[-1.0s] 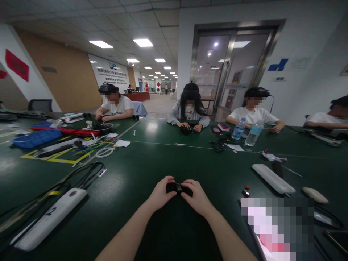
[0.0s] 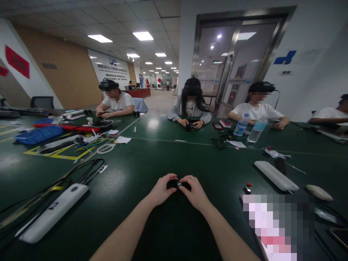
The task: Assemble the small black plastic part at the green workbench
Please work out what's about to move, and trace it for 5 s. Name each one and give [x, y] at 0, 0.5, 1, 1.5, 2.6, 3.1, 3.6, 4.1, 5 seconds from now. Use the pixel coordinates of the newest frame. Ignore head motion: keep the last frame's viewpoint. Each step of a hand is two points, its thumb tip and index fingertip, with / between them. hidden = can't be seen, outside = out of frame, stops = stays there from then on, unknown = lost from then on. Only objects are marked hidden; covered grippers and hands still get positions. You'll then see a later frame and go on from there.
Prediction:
small black plastic part: [176, 185] [175, 184] [175, 184] [175, 183] [114, 180] stops
small metal insert: [179, 184] [197, 172] [184, 177] [179, 182] hidden hidden hidden hidden hidden
left hand: [175, 189]/[177, 176] [173, 189]/[175, 176] [174, 190]/[177, 177] [179, 186]/[181, 182] [112, 181]/[113, 180] [108, 181]/[109, 178] [110, 183]/[111, 180] stops
right hand: [182, 186]/[181, 183] [200, 173]/[199, 169] [187, 181]/[186, 175] [182, 185]/[179, 179] [191, 179]/[189, 176] stops

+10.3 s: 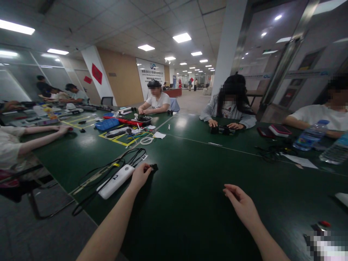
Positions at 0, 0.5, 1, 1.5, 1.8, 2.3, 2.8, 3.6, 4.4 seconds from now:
small black plastic part: [153, 167] [153, 166] [183, 177] [217, 196] [218, 197] [215, 193] [214, 193] [216, 196] [151, 168]
small metal insert: hidden hidden [183, 179] [219, 200] [219, 199] [239, 183] [240, 184] [219, 196] hidden
left hand: [152, 168]/[150, 169] [151, 168]/[148, 161] [178, 181]/[180, 169] [209, 200]/[214, 188] [210, 198]/[213, 188] [209, 197]/[212, 186] [210, 197]/[213, 187] [215, 200]/[218, 194] [150, 168]/[149, 167]
right hand: [229, 192]/[226, 187] [229, 192]/[227, 187] [228, 193]/[224, 186] [220, 208]/[216, 196] [219, 206]/[216, 197] [244, 186]/[240, 181] [244, 186]/[240, 181] [221, 199]/[218, 195] [227, 192]/[222, 192]

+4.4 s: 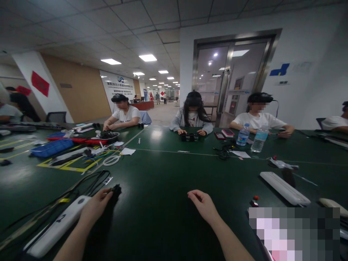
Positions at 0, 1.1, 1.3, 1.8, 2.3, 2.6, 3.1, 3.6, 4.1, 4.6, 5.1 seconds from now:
small black plastic part: [115, 191] [118, 191] [119, 192] [119, 191] [119, 190] [119, 190] [119, 190] [120, 189] [119, 190] [119, 189] [123, 190]
left hand: [113, 191]/[113, 191] [117, 191]/[116, 191] [118, 192]/[117, 192] [119, 195]/[117, 194] [119, 192]/[117, 192] [118, 193]/[117, 192] [119, 193]/[117, 192] [118, 192]/[115, 191] [115, 190]/[114, 191] [118, 192]/[117, 191] [121, 192]/[119, 192]

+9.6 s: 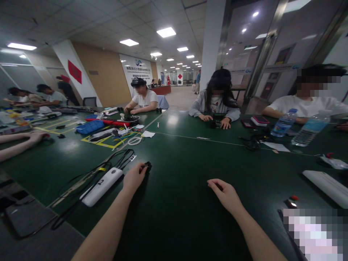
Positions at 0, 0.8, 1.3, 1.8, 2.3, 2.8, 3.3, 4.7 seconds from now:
small black plastic part: [147, 167] [148, 167] [148, 167] [148, 168] [148, 168] [146, 168] [149, 167] [199, 185]
left hand: [147, 168]/[145, 167] [147, 169]/[146, 166] [147, 168]/[146, 167] [146, 169]/[145, 167] [147, 170]/[146, 169] [143, 172]/[142, 162] [145, 170]/[145, 170] [198, 190]/[201, 178]
right hand: [211, 184]/[208, 183] [211, 184]/[207, 183] [211, 184]/[207, 183] [211, 184]/[208, 183] [211, 184]/[208, 183] [210, 184]/[207, 183] [211, 184]/[207, 183] [205, 191]/[203, 186]

